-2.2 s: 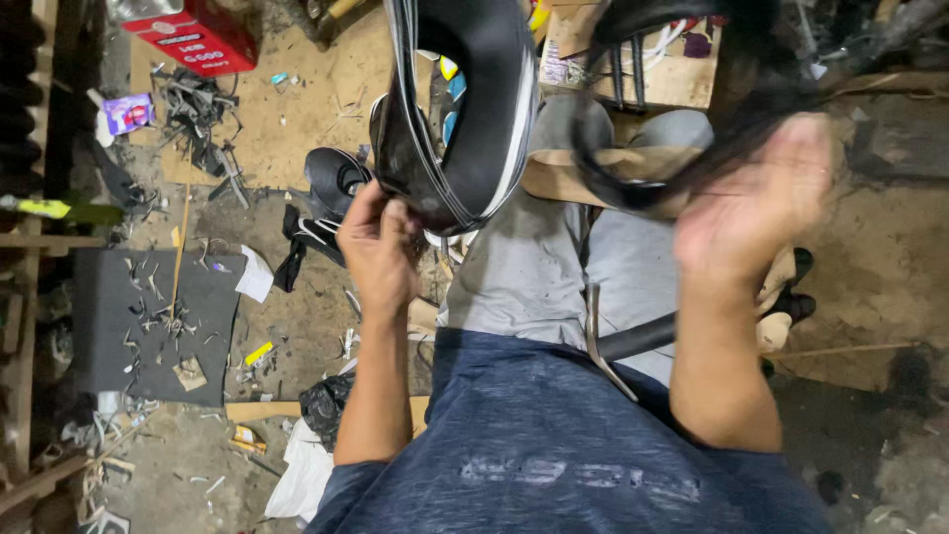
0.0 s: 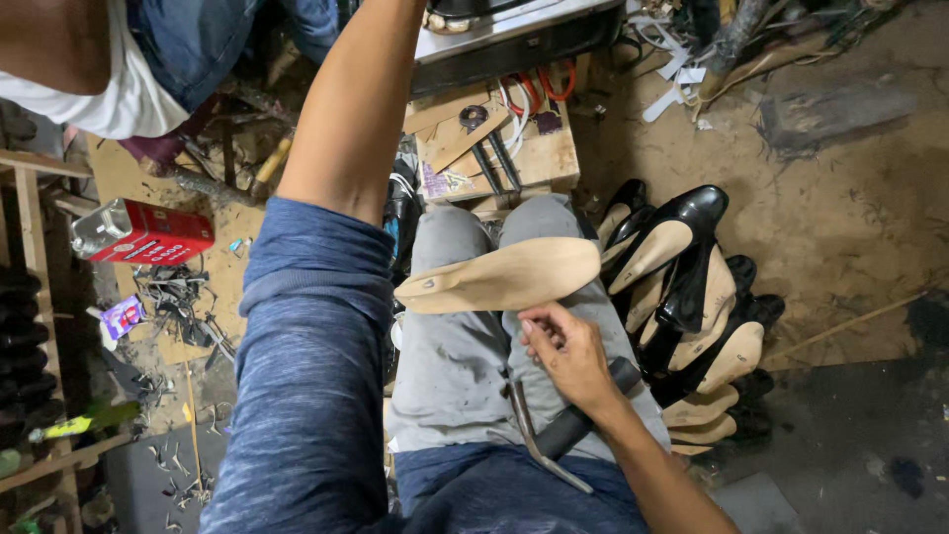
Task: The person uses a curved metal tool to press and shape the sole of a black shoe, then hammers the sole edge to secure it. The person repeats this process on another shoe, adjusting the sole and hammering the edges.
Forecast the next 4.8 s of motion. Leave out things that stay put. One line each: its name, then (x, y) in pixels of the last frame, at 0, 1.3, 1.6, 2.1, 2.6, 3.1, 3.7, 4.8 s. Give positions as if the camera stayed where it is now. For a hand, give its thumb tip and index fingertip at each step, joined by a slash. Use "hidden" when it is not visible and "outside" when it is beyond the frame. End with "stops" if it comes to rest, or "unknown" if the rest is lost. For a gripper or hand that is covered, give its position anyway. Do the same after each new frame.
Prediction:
black shoe upper with white edge: hidden hidden hidden hidden hidden (572, 256) (544, 268) (574, 277)
right hand: (526, 326)/(522, 320) (559, 403)/(560, 398) (571, 390)/(574, 385) (573, 386)/(575, 379) (588, 378)/(587, 366) (658, 238)/(622, 223) (674, 196)/(678, 206) (634, 255)/(642, 258)

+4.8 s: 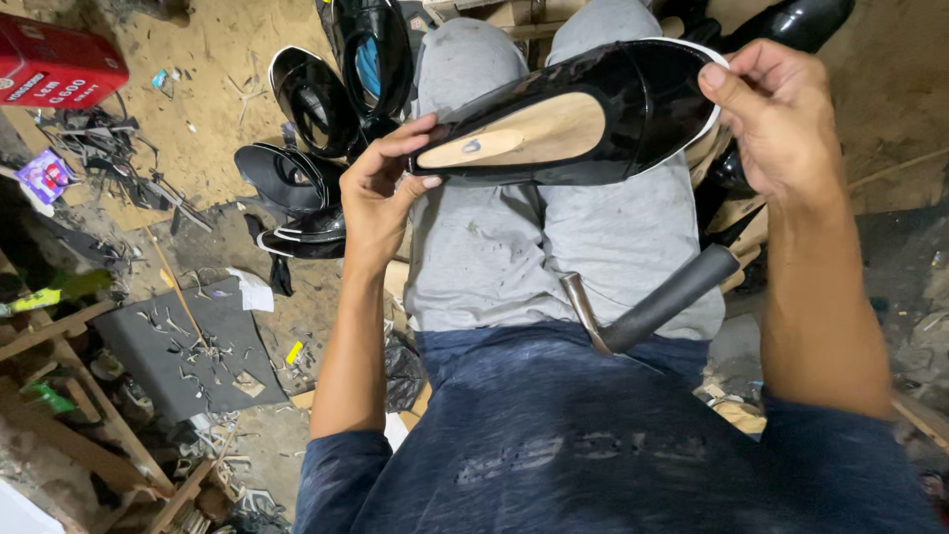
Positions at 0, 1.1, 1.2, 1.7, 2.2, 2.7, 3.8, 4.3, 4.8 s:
black shoe upper with white edge: (630, 113) (595, 138) (597, 137) (602, 147) (619, 144) (641, 178) (594, 144) (394, 41) (433, 73)
wooden shoe last: (534, 133) (620, 194) (624, 195) (632, 197) (589, 193) (549, 198) (421, 127) (328, 71) (368, 104)
left hand: (438, 179)/(425, 140) (497, 264)/(488, 219) (502, 268)/(494, 225) (517, 284)/(503, 234) (490, 262)/(476, 213) (451, 238)/(441, 204) (555, 182)/(570, 108) (296, 41)/outside (375, 78)/outside
right hand: (708, 79)/(719, 84) (747, 121)/(754, 130) (745, 121)/(750, 126) (744, 117)/(757, 123) (732, 125)/(736, 131) (716, 145)/(726, 150) (686, 83)/(653, 118) outside outside

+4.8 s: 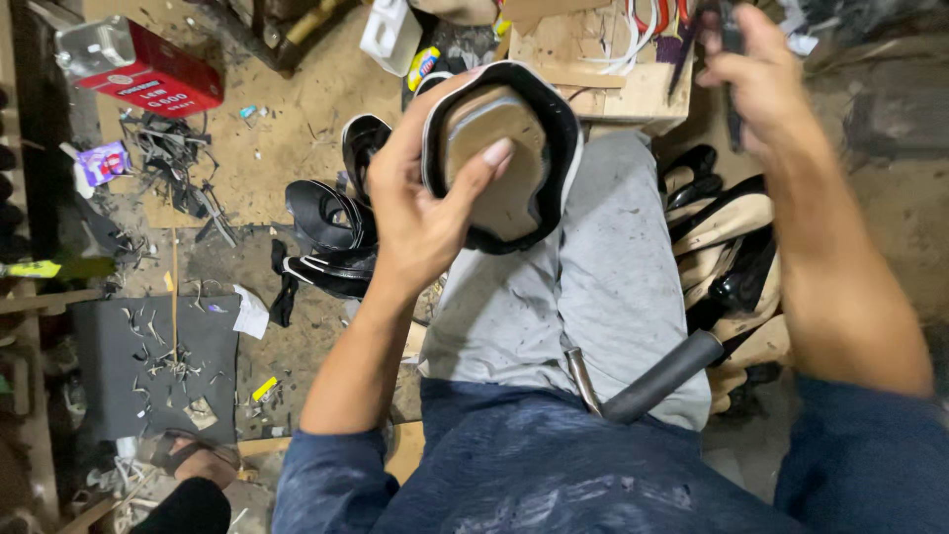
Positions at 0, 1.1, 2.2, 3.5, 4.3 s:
black shoe upper with white edge: (546, 156) (711, 274) (648, 107) (631, 271) (643, 257)
wooden shoe last: (497, 163) (635, 209) (623, 152) (596, 274) (599, 265)
metal lasting pincers: (727, 62) (871, 403) (698, 170) (703, 271) (762, 352)
left hand: (502, 149)/(473, 87) (698, 276)/(752, 246) (652, 126)/(702, 60) (632, 178)/(631, 120) (616, 235)/(628, 176)
right hand: (705, 68)/(708, 30) (799, 360)/(814, 356) (653, 175)/(675, 175) (676, 277)/(681, 268) (685, 292)/(676, 272)

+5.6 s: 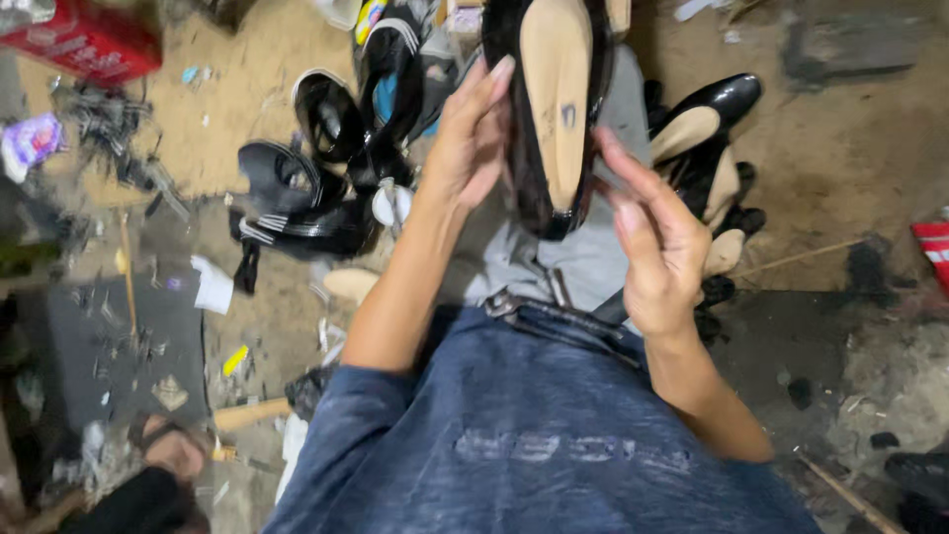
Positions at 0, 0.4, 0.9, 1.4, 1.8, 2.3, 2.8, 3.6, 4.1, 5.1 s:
black shoe upper with white edge: (526, 119) (541, 143) (563, 157) (581, 228) (573, 236) (642, 63) (579, 57) (580, 99) (563, 63) (567, 68)
wooden shoe last: (560, 89) (546, 73) (553, 249) (566, 322) (568, 325) (593, 71) (577, 80) (490, 70) (542, 97) (565, 82)
metal lasting pincers: (552, 319) (552, 319) (552, 319) (552, 319) (552, 319) (552, 319) (504, 297) (620, 133) (605, 83) (642, 43)
left hand: (498, 79)/(511, 44) (493, 81)/(506, 66) (507, 238)/(511, 170) (519, 227)/(517, 237) (517, 233)/(559, 224) (573, 139)/(550, 60) (567, 80)/(568, 8) (552, 131)/(583, 73) (548, 85)/(574, 29) (579, 86)/(599, 24)
right hand: (621, 200)/(610, 150) (600, 169)/(596, 129) (631, 194)/(627, 161) (639, 233)/(649, 237) (631, 232)/(636, 227) (558, 261)/(559, 253) (510, 301)/(523, 288) (600, 177)/(607, 160) (583, 132)/(604, 128) (612, 95)/(620, 97)

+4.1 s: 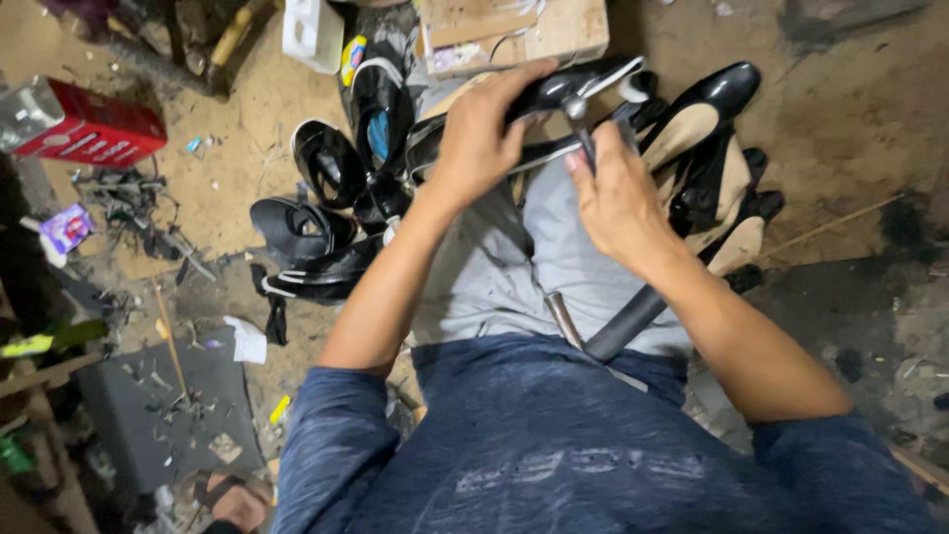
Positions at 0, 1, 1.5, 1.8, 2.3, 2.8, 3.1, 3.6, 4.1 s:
black shoe upper with white edge: (541, 98) (548, 96) (536, 93) (522, 126) (548, 160) (532, 117) (538, 109) (528, 108) (529, 108)
wooden shoe last: (526, 133) (548, 110) (496, 69) (518, 155) (524, 126) (547, 141) (554, 135) (544, 134) (543, 136)
metal lasting pincers: (583, 133) (607, 124) (609, 220) (552, 233) (526, 275) (485, 198) (487, 193) (506, 186) (499, 201)
left hand: (530, 120)/(547, 63) (562, 112)/(573, 48) (508, 86)/(443, 16) (458, 175)/(426, 143) (478, 219)/(470, 186) (456, 170)/(447, 130) (466, 164)/(463, 121) (479, 158)/(463, 113) (477, 177)/(462, 113)
right hand: (573, 161)/(594, 153) (594, 137)/(603, 131) (592, 201)/(586, 202) (546, 217)/(549, 220) (533, 266)/(529, 247) (493, 204)/(509, 195) (494, 205)/(511, 193) (509, 185)/(525, 174) (502, 215)/(515, 206)

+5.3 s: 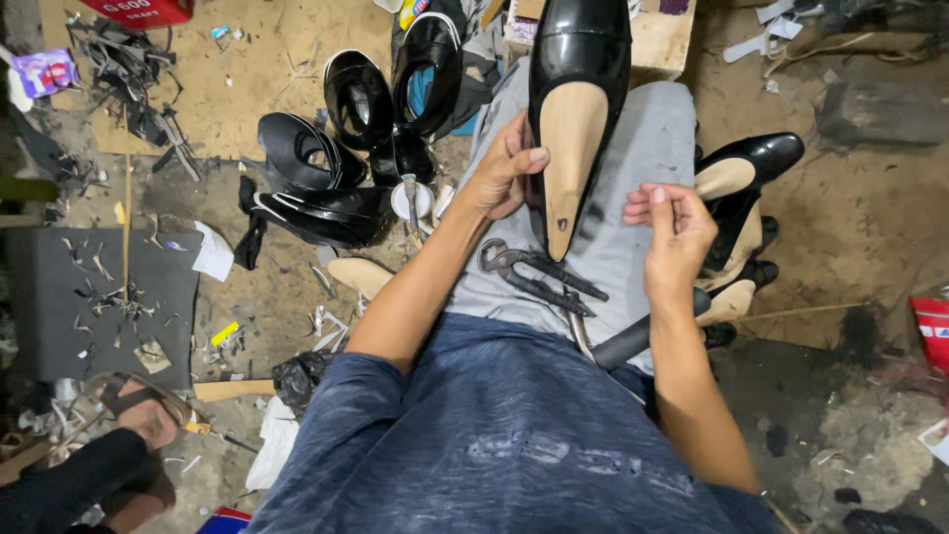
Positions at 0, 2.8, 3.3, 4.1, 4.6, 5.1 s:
black shoe upper with white edge: (578, 67) hidden hidden (591, 63) (525, 148) (640, 71)
wooden shoe last: (571, 148) hidden hidden (575, 98) (495, 165) (541, 98)
metal lasting pincers: (537, 274) (537, 274) (537, 274) (537, 274) (496, 299) (621, 227)
left hand: (543, 156)/(558, 111) (535, 242)/(555, 230) (532, 242)/(555, 228) (485, 117)/(498, 58) (485, 137)/(470, 72) (648, 90)/outside

